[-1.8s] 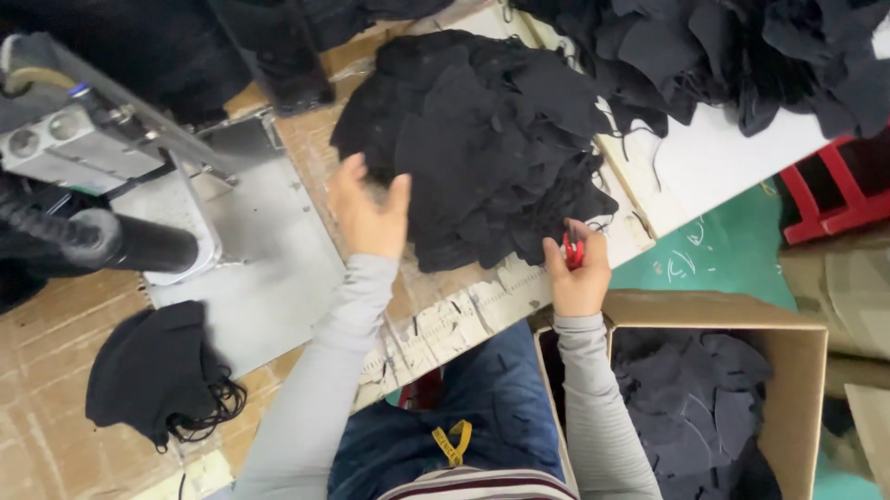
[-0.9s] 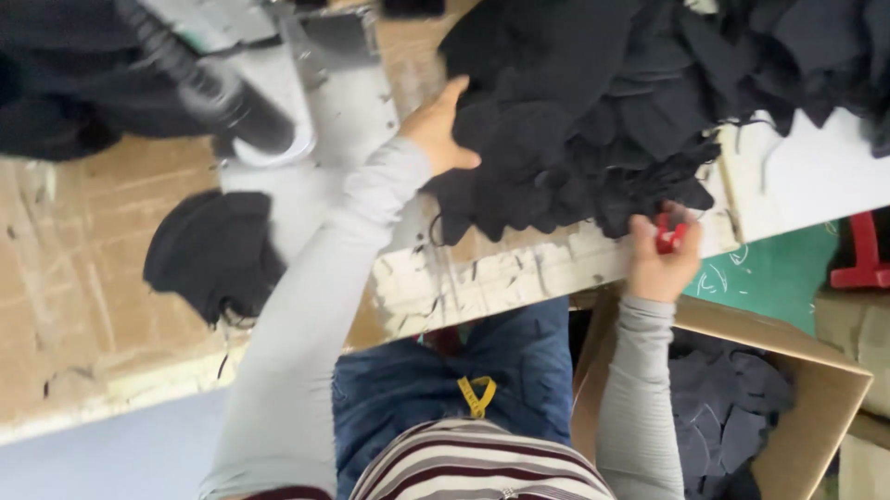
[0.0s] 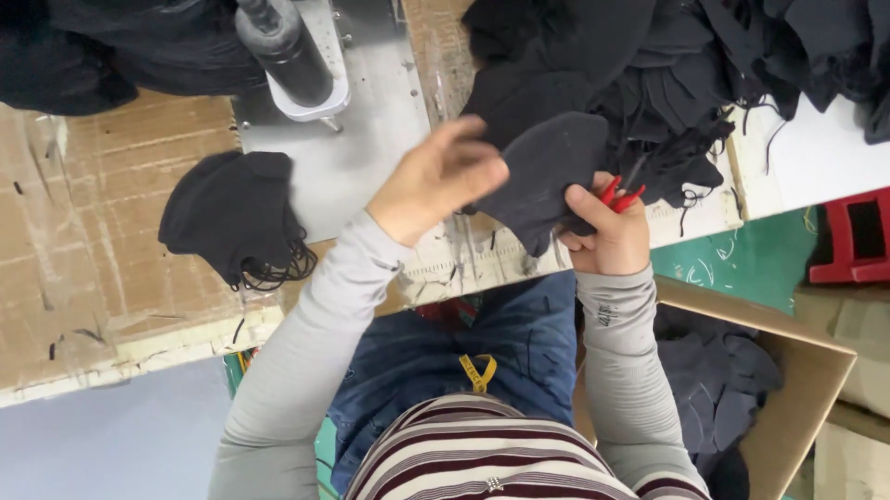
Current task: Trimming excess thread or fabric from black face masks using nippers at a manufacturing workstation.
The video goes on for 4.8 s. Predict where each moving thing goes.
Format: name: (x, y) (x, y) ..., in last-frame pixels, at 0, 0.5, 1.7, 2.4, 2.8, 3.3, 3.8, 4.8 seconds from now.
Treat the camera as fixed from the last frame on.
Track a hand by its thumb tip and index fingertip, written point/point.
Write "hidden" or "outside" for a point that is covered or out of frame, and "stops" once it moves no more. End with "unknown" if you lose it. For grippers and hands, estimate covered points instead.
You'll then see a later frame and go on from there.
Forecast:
red thread nippers: (623, 192) (607, 255) (552, 303) (607, 280) (644, 266) (645, 265) (603, 257) (493, 190)
black face mask: (542, 174) (502, 162) (513, 299) (487, 296) (483, 251) (481, 254) (530, 284) (277, 203)
black face mask: hidden hidden hidden hidden hidden hidden (493, 154) (541, 117)
left hand: (497, 165)/(476, 117) (470, 160)/(476, 147) (505, 320)/(508, 284) (428, 275)/(467, 267) (329, 236)/(364, 226) (324, 232)/(354, 229) (518, 376)/(497, 322) (252, 217)/(255, 209)
right hand: (575, 191)/(592, 190) (577, 266)/(565, 256) (510, 301)/(510, 288) (561, 276)/(551, 272) (619, 262)/(606, 263) (618, 263)/(604, 268) (558, 268)/(570, 274) (524, 177)/(523, 157)

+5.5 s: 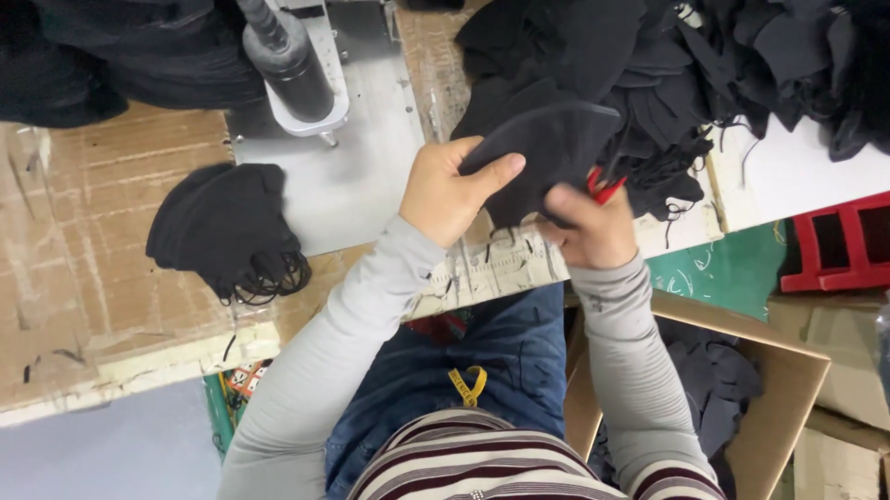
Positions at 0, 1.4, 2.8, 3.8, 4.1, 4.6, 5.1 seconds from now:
red thread nippers: (604, 183) (515, 181) (614, 250) (570, 258) (578, 237) (501, 305) (492, 305)
black face mask: (542, 156) (230, 214) (213, 212) stops
black face mask: hidden (523, 130) (484, 168) (500, 230) stops
left hand: (519, 163)/(517, 164) (227, 237)/(178, 222) (434, 175)/(448, 171) (443, 264)/(440, 231) (467, 254)/(470, 241) (473, 245)/(476, 232) (476, 251)/(479, 239)
right hand: (559, 190)/(558, 164) (528, 176)/(530, 153) (584, 256)/(571, 258) (523, 257)/(528, 256) (568, 241)/(558, 228) (493, 319)/(497, 285) (490, 317)/(499, 286)

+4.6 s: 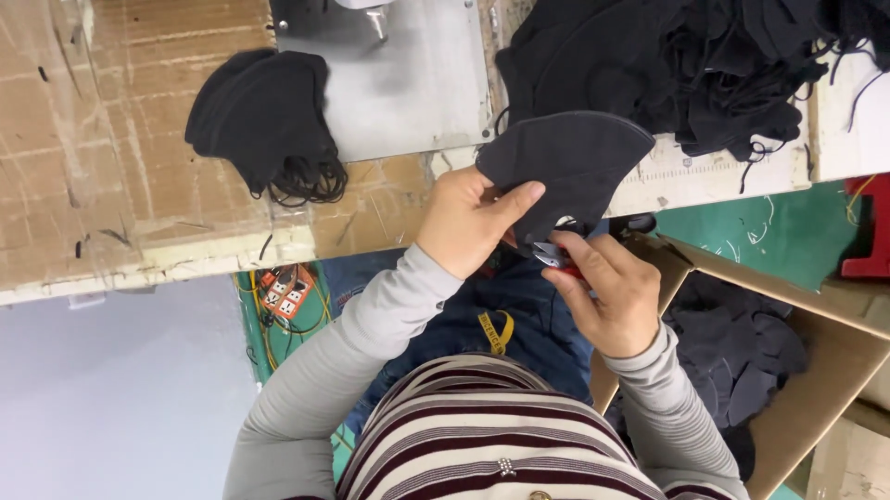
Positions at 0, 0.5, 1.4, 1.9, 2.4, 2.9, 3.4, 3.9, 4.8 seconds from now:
red thread nippers: (556, 258) (547, 256) (670, 215) (601, 247) (583, 248) (686, 218) (613, 133) (700, 127) (692, 194)
black face mask: (563, 167) (563, 171) (509, 166) (541, 163) (539, 166) (462, 182) (449, 160) (455, 167) (455, 167)
black face mask: hidden hidden hidden hidden hidden (598, 62) (598, 62) (630, 82) (589, 74)
left hand: (537, 189)/(539, 176) (539, 196)/(542, 184) (506, 190)/(513, 176) (526, 180)/(541, 168) (524, 185)/(537, 173) (461, 207)/(443, 210) (452, 165)/(421, 118) (582, 74)/(577, 46) (512, 54)/(502, 46)
right hand: (544, 272)/(556, 236) (542, 269)/(559, 237) (652, 220)/(624, 205) (590, 259)/(600, 221) (572, 262)/(591, 223) (645, 210)/(656, 198) (612, 127)/(626, 109) (672, 117)/(668, 111) (659, 201)/(643, 199)

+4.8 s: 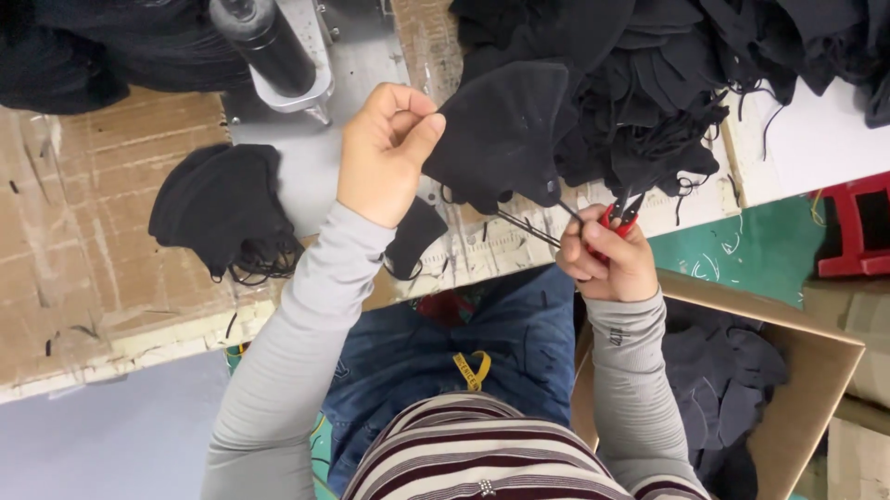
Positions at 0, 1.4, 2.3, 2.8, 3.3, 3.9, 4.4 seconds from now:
red thread nippers: (620, 219) (456, 242) (412, 243) (390, 237) (466, 201) (444, 261) (433, 312)
black face mask: (501, 132) (362, 261) (304, 295) (281, 286) (290, 258) (368, 272) (292, 243)
left hand: (437, 121)/(427, 115) (355, 269)/(311, 220) (238, 289)/(282, 252) (218, 301)/(259, 252) (166, 301)/(202, 255) (373, 340)/(376, 295) (286, 251)/(261, 218)
right hand: (594, 229)/(580, 228) (420, 258)/(418, 242) (392, 254)/(383, 258) (358, 260)/(354, 259) (453, 190)/(436, 212) (453, 253)/(434, 257) (412, 341)/(405, 339)

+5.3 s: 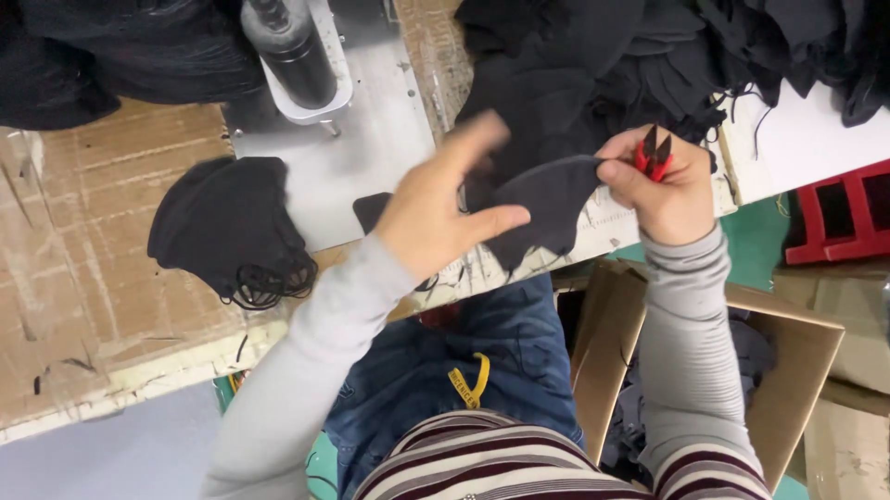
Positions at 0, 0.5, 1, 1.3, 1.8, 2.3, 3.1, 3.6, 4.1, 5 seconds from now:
red thread nippers: (654, 157) (596, 261) (563, 252) (580, 225) (521, 287) (512, 290) (544, 289) (551, 183) (556, 103) (594, 131)
black face mask: (542, 204) (459, 169) (427, 217) (495, 212) (490, 216) (487, 216) (470, 224) (462, 251) (401, 236) (348, 236)
black face mask: hidden hidden hidden hidden (532, 113) (532, 113) (532, 113) (532, 113) (540, 124) (501, 149)
left hand: (515, 212)/(480, 137) (421, 180)/(415, 175) (405, 219)/(406, 214) (460, 243)/(460, 203) (491, 254)/(493, 233) (493, 255)/(491, 235) (458, 242)/(464, 209) (438, 272)/(438, 248) (382, 240)/(338, 196) (496, 177)/(498, 145)
right hand: (602, 169)/(605, 159) (572, 279)/(566, 278) (538, 268)/(524, 262) (531, 234)/(539, 225) (515, 301)/(518, 265) (502, 302)/(508, 264) (536, 300)/(543, 259) (556, 318)/(558, 290) (552, 122)/(569, 91) (559, 149)/(573, 117)

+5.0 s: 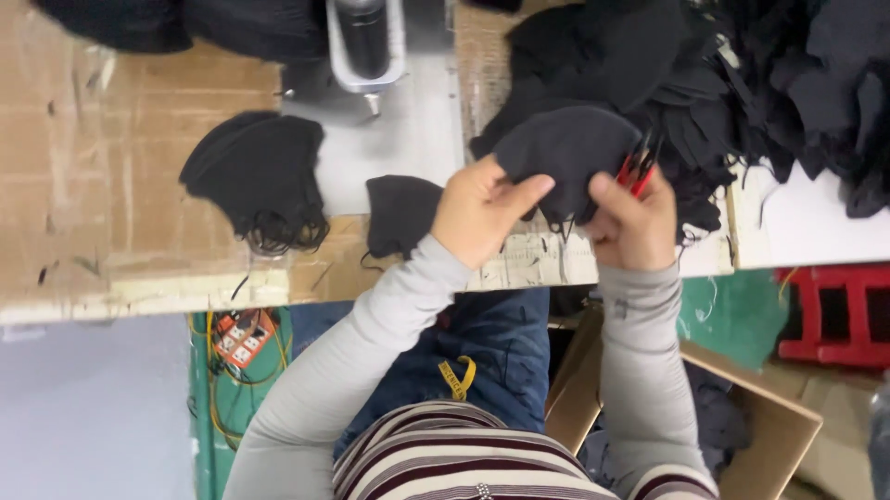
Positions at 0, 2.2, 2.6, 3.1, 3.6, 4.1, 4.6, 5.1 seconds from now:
red thread nippers: (638, 169) hidden hidden (476, 259) (561, 235) (550, 229) (742, 165) (750, 124)
black face mask: (567, 157) (349, 220) (398, 218) (309, 272) (372, 204) (377, 103) (375, 141) (403, 110)
black face mask: hidden hidden hidden hidden (657, 119) (657, 119) (657, 119) (673, 134)
left hand: (549, 187)/(554, 162) (389, 205)/(390, 193) (426, 221)/(418, 203) (297, 313)/(311, 304) (349, 235)/(352, 219) (355, 135)/(348, 126) (352, 171)/(337, 141) (505, 154)/(485, 104)

